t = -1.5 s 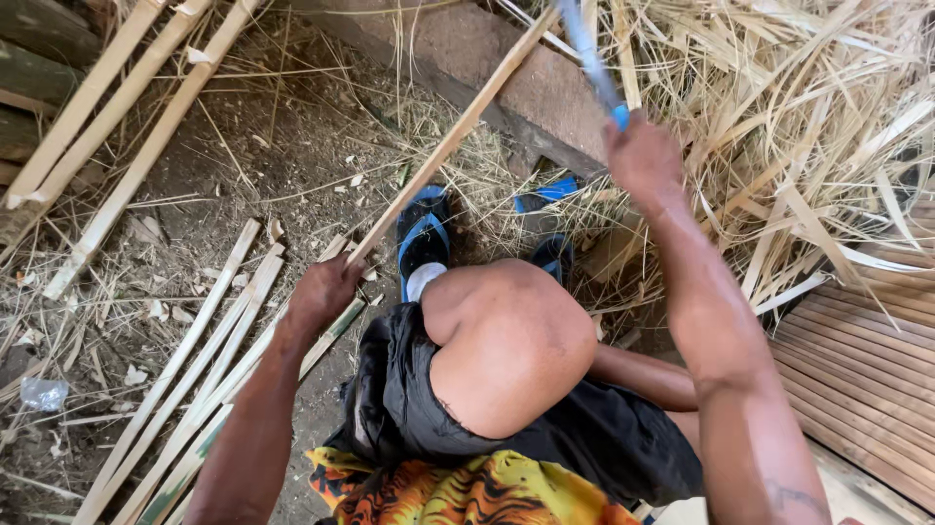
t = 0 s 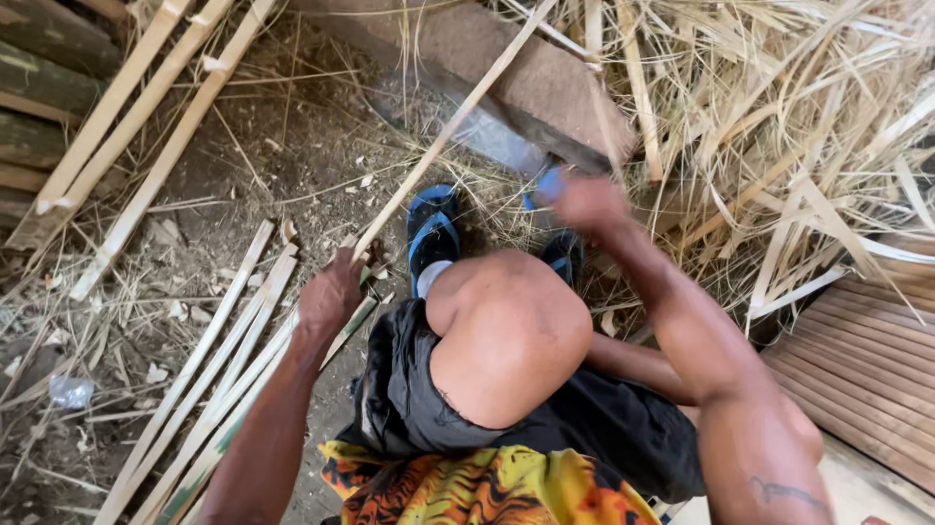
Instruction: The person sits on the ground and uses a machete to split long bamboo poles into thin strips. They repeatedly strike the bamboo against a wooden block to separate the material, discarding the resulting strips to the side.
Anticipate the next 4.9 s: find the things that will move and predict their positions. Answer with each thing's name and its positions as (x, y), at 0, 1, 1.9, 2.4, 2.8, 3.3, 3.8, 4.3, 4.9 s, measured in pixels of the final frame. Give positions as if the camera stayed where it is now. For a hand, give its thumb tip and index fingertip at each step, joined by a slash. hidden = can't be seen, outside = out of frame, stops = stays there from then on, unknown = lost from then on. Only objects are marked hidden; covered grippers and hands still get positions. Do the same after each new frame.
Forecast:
machete with blue handle: (489, 139) (549, 79) (464, 176) (434, 218) (571, 86) (434, 177) (649, 66) (440, 193) (499, 114)
long bamboo strip with green back: (397, 198) (420, 193) (437, 161) (412, 191) (385, 214) (382, 193) (377, 216) (400, 207) (484, 142)
left hand: (362, 260)/(350, 258) (401, 234)/(385, 220) (425, 194)/(426, 200) (382, 228)/(367, 235) (354, 253)/(346, 260) (375, 222)/(370, 223) (348, 254)/(343, 240) (377, 226)/(381, 217) (469, 168)/(461, 160)
right hand: (558, 189)/(573, 180) (584, 147)/(606, 155) (542, 200)/(559, 198) (528, 218)/(548, 214) (604, 159)/(624, 175) (526, 202)/(540, 200) (639, 136)/(644, 153) (538, 198)/(552, 212) (552, 187)/(569, 190)

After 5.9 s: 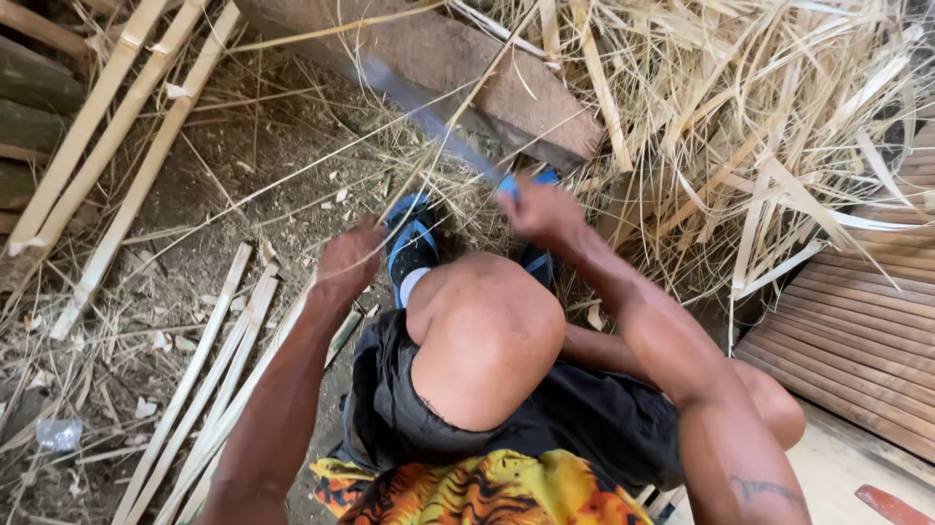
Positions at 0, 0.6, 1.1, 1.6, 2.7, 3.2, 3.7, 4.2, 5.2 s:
machete with blue handle: (446, 134) (418, 207) (416, 206) (623, 60) (515, 91) (530, 85) (466, 157) (493, 129) (468, 137)
long bamboo strip with green back: (400, 198) (414, 192) (410, 181) (380, 213) (437, 145) (405, 209) (410, 189) (396, 204) (411, 218)
left hand: (375, 234)/(370, 237) (378, 228)/(372, 227) (388, 220)/(374, 215) (348, 262)/(341, 264) (438, 155)/(429, 148) (385, 247)/(376, 244) (406, 212)/(407, 199) (382, 230)/(369, 229) (395, 245)/(389, 239)
right hand: (504, 200)/(524, 200) (505, 218)/(523, 214) (502, 229)/(517, 221) (602, 132)/(617, 149) (544, 169)/(564, 168) (561, 161)/(586, 154) (547, 189)/(564, 190) (529, 207)/(544, 205) (529, 191)/(550, 189)

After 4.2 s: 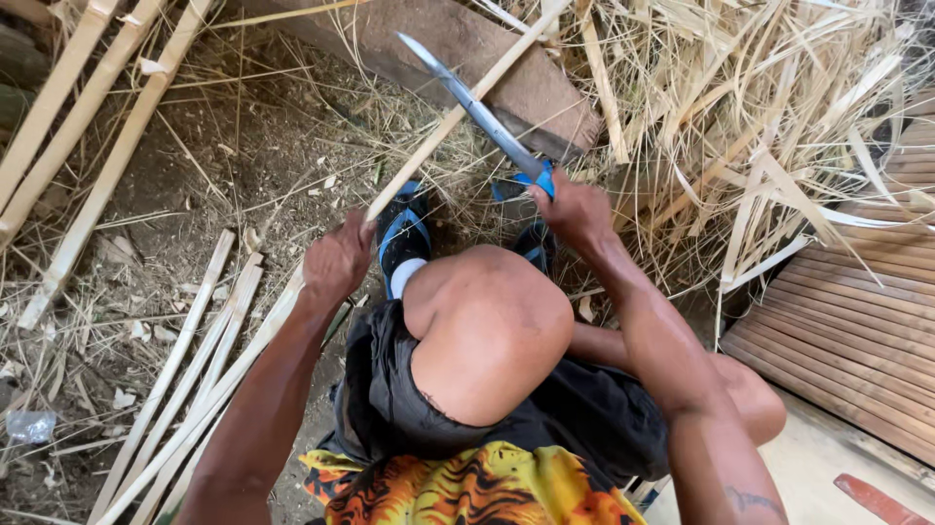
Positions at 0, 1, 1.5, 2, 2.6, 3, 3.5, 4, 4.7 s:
machete with blue handle: (485, 120) (459, 127) (438, 163) (467, 122) (559, 76) (588, 65) (546, 65) (505, 90) (517, 90)
long bamboo strip with green back: (386, 195) (401, 210) (390, 193) (387, 191) (433, 151) (387, 203) (390, 214) (460, 137) (396, 198)
left hand: (371, 222)/(358, 220) (385, 237)/(379, 231) (367, 223)/(362, 222) (353, 228)/(353, 225) (429, 175)/(416, 154) (361, 240)/(353, 244) (354, 257)/(362, 274) (448, 152)/(449, 166) (364, 244)/(366, 229)
right hand: (521, 198)/(536, 197) (522, 182)/(542, 181) (521, 204)/(533, 204) (514, 199)/(534, 195) (567, 152)/(580, 162) (595, 147)/(599, 159) (562, 153)/(579, 158) (540, 177)/(562, 181) (561, 167)/(583, 167)

